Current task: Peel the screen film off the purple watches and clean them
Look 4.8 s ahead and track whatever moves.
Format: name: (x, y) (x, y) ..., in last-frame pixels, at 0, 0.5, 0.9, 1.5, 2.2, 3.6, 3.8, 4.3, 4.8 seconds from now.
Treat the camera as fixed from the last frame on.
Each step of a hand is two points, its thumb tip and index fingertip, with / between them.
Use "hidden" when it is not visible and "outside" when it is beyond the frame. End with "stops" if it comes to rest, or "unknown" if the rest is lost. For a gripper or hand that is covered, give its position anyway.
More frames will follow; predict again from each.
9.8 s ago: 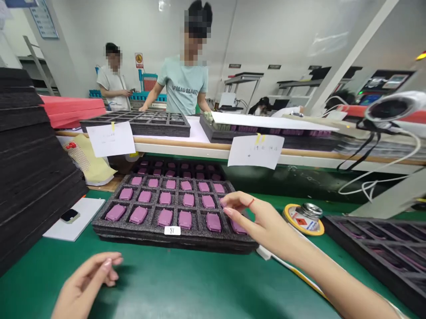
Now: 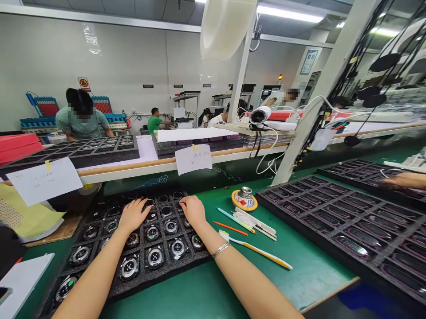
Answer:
black foam tray of round silver watches: (133, 248) (140, 245) (135, 245) (144, 240) (141, 244) (132, 243) (136, 244) (140, 241) (133, 243)
orange pry stick: (230, 229) (230, 229) (230, 229) (230, 229) (230, 229) (224, 214) (223, 239) (195, 226) (189, 215)
left hand: (150, 208)/(148, 200) (159, 206)/(158, 200) (169, 217)/(172, 216) (144, 184)/(143, 182) (140, 199)/(137, 193) (144, 252)/(144, 228) (148, 267)/(146, 235) (158, 287)/(155, 248) (138, 223)/(133, 215)
right hand: (179, 203)/(180, 199) (172, 204)/(174, 201) (168, 218)/(162, 220) (172, 214)/(166, 207) (171, 206)/(170, 209) (222, 217)/(226, 218) (221, 230)/(218, 237) (190, 221)/(193, 228) (190, 207)/(180, 225)

